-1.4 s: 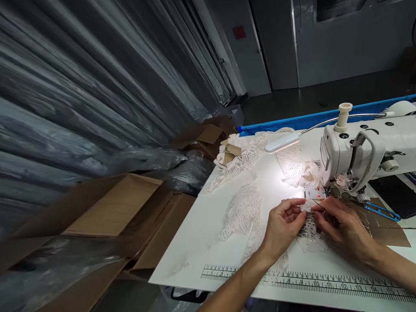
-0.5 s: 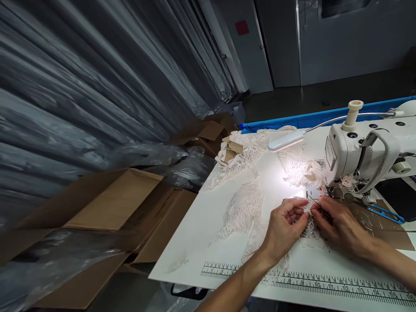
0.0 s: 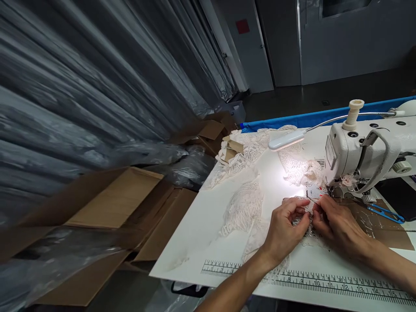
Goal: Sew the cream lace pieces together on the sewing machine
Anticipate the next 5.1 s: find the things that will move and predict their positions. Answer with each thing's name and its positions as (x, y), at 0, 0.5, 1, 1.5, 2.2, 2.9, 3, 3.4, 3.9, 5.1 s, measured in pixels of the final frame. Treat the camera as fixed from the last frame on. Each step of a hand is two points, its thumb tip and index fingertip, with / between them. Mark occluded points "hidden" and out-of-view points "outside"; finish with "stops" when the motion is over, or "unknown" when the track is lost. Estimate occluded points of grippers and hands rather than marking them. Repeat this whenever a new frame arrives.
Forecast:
cream lace piece: (308, 232) (274, 231) (273, 214) (274, 212) (275, 212) (274, 212) (274, 212) (273, 210) (273, 215) (271, 210)
thin metal awl with amber handle: (315, 202) (313, 209) (293, 182) (294, 180) (294, 182) (294, 182) (294, 182) (300, 184) (295, 173) (297, 172)
left hand: (307, 214)/(311, 204) (286, 190)/(280, 181) (288, 177)/(282, 171) (289, 177)/(283, 171) (289, 177)/(283, 171) (288, 177)/(283, 172) (289, 177)/(283, 172) (285, 175)/(279, 171) (283, 180)/(283, 177) (282, 176)/(276, 179)
right hand: (317, 213)/(321, 219) (309, 212)/(306, 215) (294, 183)/(284, 175) (298, 183)/(286, 176) (298, 185)/(286, 182) (299, 185)/(287, 179) (299, 185)/(287, 180) (297, 183)/(293, 178) (293, 176)/(288, 176) (287, 171)/(296, 182)

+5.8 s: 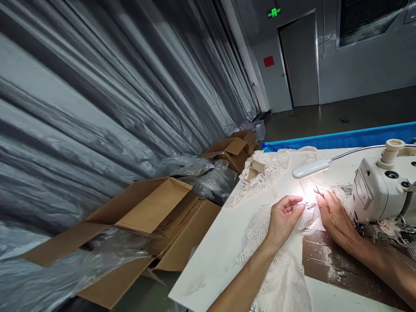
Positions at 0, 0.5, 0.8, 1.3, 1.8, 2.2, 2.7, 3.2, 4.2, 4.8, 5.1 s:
cream lace piece: (294, 243) (293, 243) (295, 252) (298, 243) (300, 243) (300, 244) (300, 246) stops
thin metal awl with amber handle: (321, 196) (311, 209) (317, 212) (319, 205) (321, 202) (319, 203) (319, 202) (320, 204) (318, 209) stops
left hand: (308, 206)/(303, 201) (303, 203)/(298, 196) (309, 212)/(300, 194) (307, 207)/(304, 196) (309, 209)/(303, 196) (308, 208)/(303, 197) (308, 210)/(309, 208) (306, 208)/(308, 210) (304, 212)/(310, 211) (304, 212)/(308, 217) (303, 211)/(306, 216)
right hand: (319, 197)/(312, 196) (311, 212)/(303, 204) (301, 213)/(303, 211) (308, 207)/(310, 211) (312, 203)/(314, 215) (313, 205)/(315, 217) (309, 206)/(312, 213) (309, 210)/(309, 214) (308, 212)/(314, 222) (309, 216)/(320, 224) (308, 213)/(316, 224)

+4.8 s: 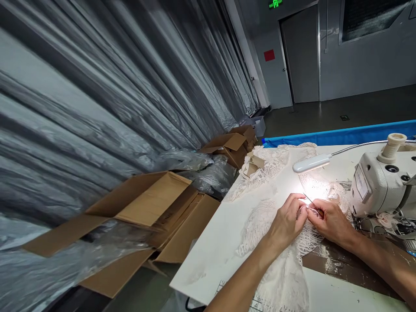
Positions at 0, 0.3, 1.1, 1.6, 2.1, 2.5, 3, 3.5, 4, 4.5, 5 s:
thin metal awl with amber handle: (314, 205) (315, 204) (319, 202) (319, 202) (320, 202) (322, 201) (318, 203) (325, 199) (324, 195) (321, 204) (318, 204)
left hand: (302, 207)/(307, 211) (302, 205)/(305, 210) (302, 206)/(303, 199) (299, 205)/(305, 204) (308, 202)/(303, 199) (309, 205)/(305, 199) (313, 208)/(306, 200) (309, 205)/(303, 198) (309, 204)/(302, 197) (309, 206)/(303, 198) (308, 208)/(307, 200)
right hand: (308, 210)/(318, 218) (307, 207)/(314, 218) (306, 207)/(307, 208) (313, 205)/(310, 208) (317, 204)/(310, 207) (313, 204)/(311, 207) (313, 206)/(314, 211) (316, 201)/(316, 205) (318, 205)/(312, 197) (312, 207)/(309, 207) (312, 206)/(310, 209)

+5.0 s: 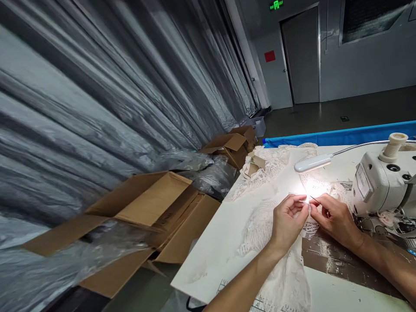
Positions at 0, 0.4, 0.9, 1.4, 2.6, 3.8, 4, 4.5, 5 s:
thin metal awl with amber handle: (319, 204) (324, 196) (319, 202) (316, 202) (318, 201) (316, 203) (315, 199) (317, 199) (327, 190)
left hand: (309, 207)/(308, 199) (307, 203)/(303, 195) (311, 204)/(302, 195) (313, 206)/(306, 198) (313, 209)/(308, 198) (311, 209)/(307, 199) (312, 211)/(309, 201) stops
right hand: (313, 205)/(311, 208) (317, 199)/(314, 201) (313, 203)/(312, 207) (315, 205)/(313, 209) (313, 206)/(314, 212) (313, 208)/(309, 211) (310, 204)/(314, 212) (311, 204)/(315, 213) (320, 191)/(322, 200)

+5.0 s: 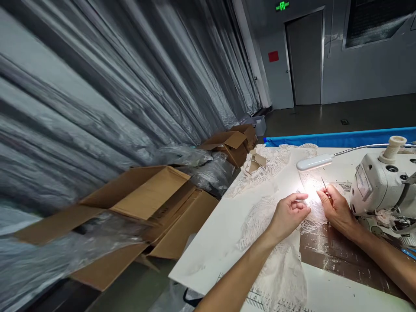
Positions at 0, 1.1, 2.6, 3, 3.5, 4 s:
thin metal awl with amber handle: (326, 190) (325, 195) (322, 193) (320, 197) (318, 193) (321, 197)
left hand: (313, 211)/(310, 198) (313, 209)/(307, 196) (313, 202)/(304, 206) (313, 206)/(302, 202) (312, 206)/(303, 199) (311, 203)/(300, 197)
right hand: (319, 191)/(321, 199) (322, 195)/(322, 202) (312, 196)/(311, 204) (309, 202)/(309, 208) (309, 199)/(312, 208) (310, 203)/(311, 209)

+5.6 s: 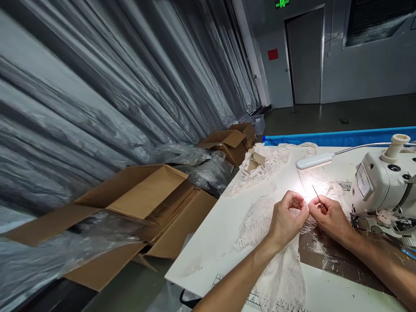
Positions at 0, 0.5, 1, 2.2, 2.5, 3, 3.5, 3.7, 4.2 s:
cream lace piece: (294, 244) (294, 237) (296, 230) (296, 227) stops
thin metal awl with amber handle: (319, 199) (318, 193) (319, 193) (319, 190) (317, 190) (309, 201) stops
left hand: (306, 208)/(303, 204) (303, 202)/(302, 187) (307, 201)/(303, 192) (310, 200)/(307, 196) (305, 196)/(301, 192) stops
right hand: (308, 206)/(311, 212) (310, 198)/(312, 208) (309, 195)/(313, 206) (312, 192)/(316, 205) (318, 194)/(309, 190) (314, 203)/(303, 196) stops

